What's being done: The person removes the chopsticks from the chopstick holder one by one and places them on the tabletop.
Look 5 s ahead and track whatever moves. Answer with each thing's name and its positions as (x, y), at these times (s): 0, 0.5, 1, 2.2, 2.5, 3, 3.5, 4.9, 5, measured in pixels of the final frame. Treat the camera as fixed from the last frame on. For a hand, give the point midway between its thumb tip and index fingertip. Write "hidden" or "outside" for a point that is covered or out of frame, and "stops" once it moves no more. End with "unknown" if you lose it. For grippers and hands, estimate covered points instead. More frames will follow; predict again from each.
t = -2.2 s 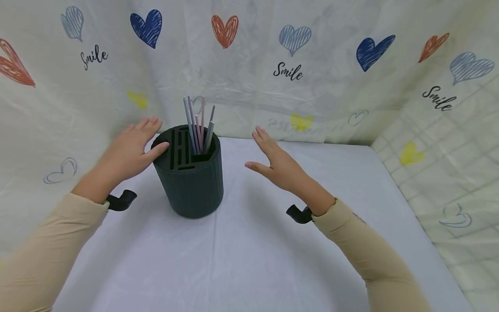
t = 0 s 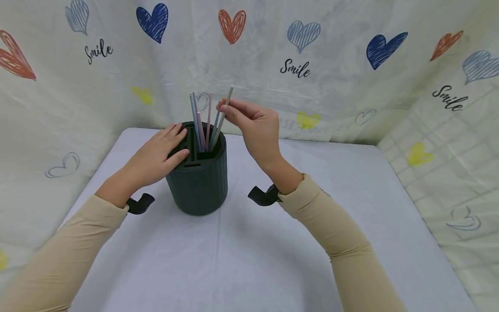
pale green chopstick: (221, 120) (259, 85) (267, 137) (242, 191) stops
purple chopstick: (215, 125) (215, 125) (215, 125) (215, 125) (215, 125) (215, 125) (215, 125) (224, 101) (229, 94)
right hand: (228, 104) (281, 51) (281, 99) (251, 163) (250, 164) (254, 155) (241, 130) (239, 71) (250, 60)

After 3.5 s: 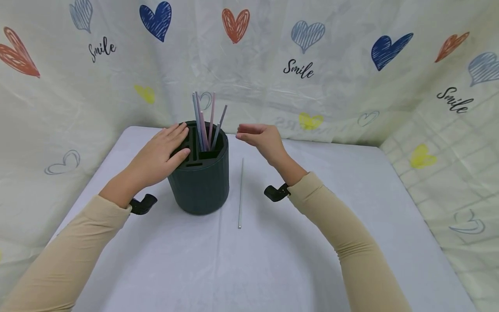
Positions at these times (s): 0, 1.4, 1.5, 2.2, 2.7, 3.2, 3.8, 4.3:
purple chopstick: (219, 127) (229, 101) (235, 94) (272, 128) (262, 173) (258, 187) (255, 192) (254, 194)
right hand: (244, 130) (244, 71) (254, 60) (288, 93) (272, 141) (265, 157) (262, 164) (262, 160)

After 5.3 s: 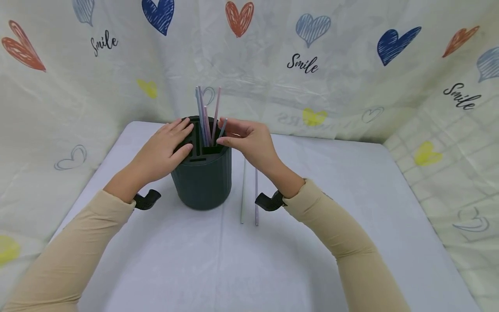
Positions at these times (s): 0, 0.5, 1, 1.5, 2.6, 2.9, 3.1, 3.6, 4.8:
light blue chopstick: (221, 133) (223, 128) (234, 103) (293, 94) (279, 176) (275, 182) (273, 185) (270, 189) (265, 188)
right hand: (225, 130) (227, 120) (249, 82) (313, 61) (287, 142) (282, 152) (279, 157) (277, 162) (243, 109)

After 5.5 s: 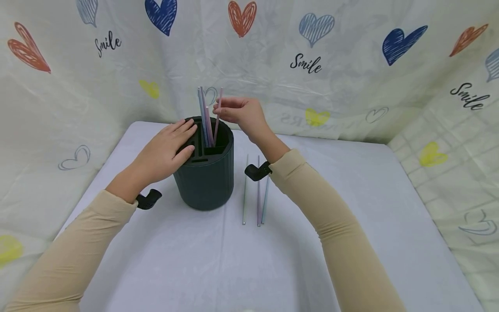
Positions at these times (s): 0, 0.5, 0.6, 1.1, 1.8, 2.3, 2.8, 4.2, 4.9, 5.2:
pink chopstick: (218, 117) (223, 101) (226, 96) (269, 58) (306, 124) (290, 175) (281, 187) (280, 193) stops
right hand: (222, 104) (230, 77) (234, 70) (302, 15) (320, 92) (297, 142) (289, 159) (260, 121) (214, 123) (210, 124)

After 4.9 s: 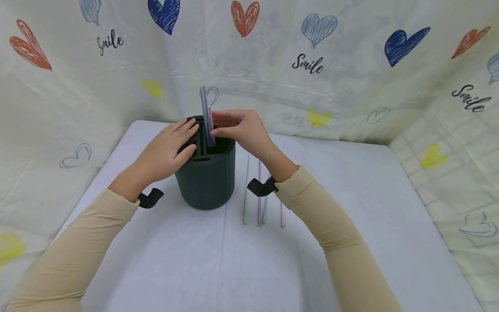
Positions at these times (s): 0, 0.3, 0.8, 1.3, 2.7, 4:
pink chopstick: (212, 126) (213, 125) (221, 101) (275, 67) (298, 182) (289, 192)
right hand: (217, 123) (213, 124) (225, 89) (289, 43) (304, 157) (289, 137)

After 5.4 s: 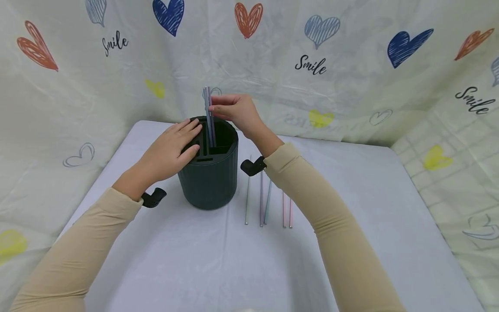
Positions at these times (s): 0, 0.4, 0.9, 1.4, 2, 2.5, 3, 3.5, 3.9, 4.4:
purple chopstick: (212, 116) (216, 111) (227, 86) (281, 72) (305, 148) (310, 180) (305, 189) (305, 192) (305, 200) (305, 200)
right hand: (216, 102) (219, 91) (238, 52) (301, 29) (314, 113) (314, 150) (309, 161) (310, 167) (307, 147) (261, 111)

